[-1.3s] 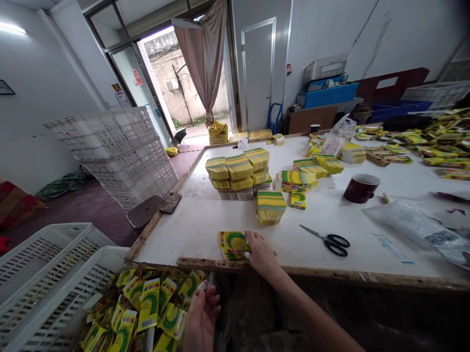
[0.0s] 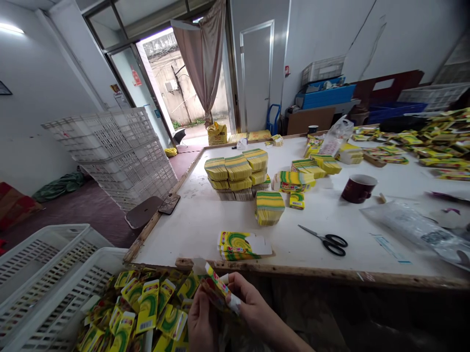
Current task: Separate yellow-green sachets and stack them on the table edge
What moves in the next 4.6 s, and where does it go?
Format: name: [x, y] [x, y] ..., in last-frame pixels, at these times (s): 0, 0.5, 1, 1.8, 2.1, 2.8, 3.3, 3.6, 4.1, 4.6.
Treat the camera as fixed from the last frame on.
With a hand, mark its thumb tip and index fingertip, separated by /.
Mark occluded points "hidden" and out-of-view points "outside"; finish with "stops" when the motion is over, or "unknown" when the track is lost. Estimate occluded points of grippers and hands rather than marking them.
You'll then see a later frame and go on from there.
yellow-green carton sachet: [218, 285] [217, 284] [213, 292] [230, 297] [239, 308] [229, 312] [226, 311] [220, 300] [149, 315] [149, 315]
left hand: [206, 289]/[211, 282] [207, 291]/[212, 285] [199, 285]/[196, 288] [239, 313]/[219, 287] [244, 324]/[229, 284] [240, 314]/[223, 284] [231, 320]/[223, 291] [223, 307]/[210, 282] [185, 294]/[187, 288] [197, 294]/[196, 288]
right hand: [223, 296]/[219, 292] [224, 294]/[221, 294] [224, 300]/[221, 303] [233, 289]/[228, 265] [234, 293]/[224, 277] [226, 315]/[214, 287] unknown

